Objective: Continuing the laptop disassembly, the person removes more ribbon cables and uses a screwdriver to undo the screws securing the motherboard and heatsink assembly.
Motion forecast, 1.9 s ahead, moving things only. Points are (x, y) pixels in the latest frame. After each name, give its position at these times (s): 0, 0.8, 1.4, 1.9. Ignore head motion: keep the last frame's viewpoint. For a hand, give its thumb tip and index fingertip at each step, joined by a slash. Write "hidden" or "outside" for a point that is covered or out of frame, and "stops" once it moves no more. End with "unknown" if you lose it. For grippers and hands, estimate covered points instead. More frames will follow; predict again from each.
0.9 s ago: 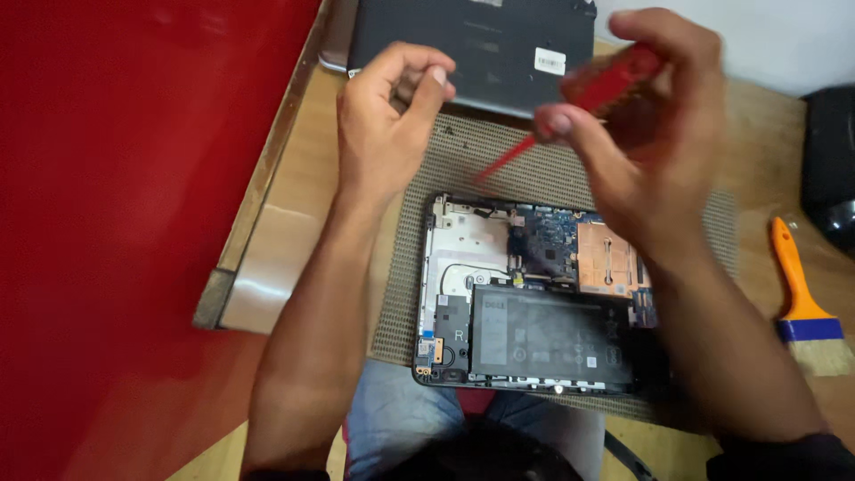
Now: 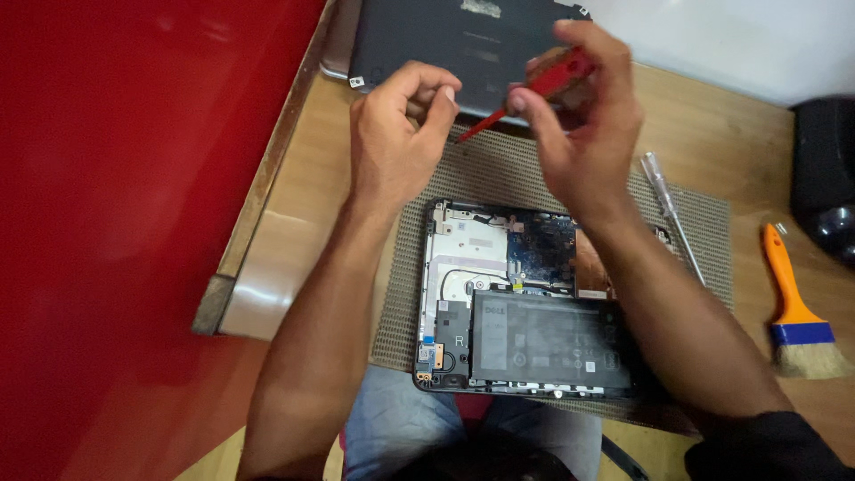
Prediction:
red screwdriver with brown grip: (536, 88) (674, 212) (647, 213) (642, 220)
left hand: (449, 93)/(458, 93) (525, 180)/(541, 177) (541, 197)/(551, 197) (542, 200)/(550, 202)
right hand: (513, 88)/(562, 32) (689, 221)/(809, 169) (651, 225)/(734, 184) (641, 237)/(715, 205)

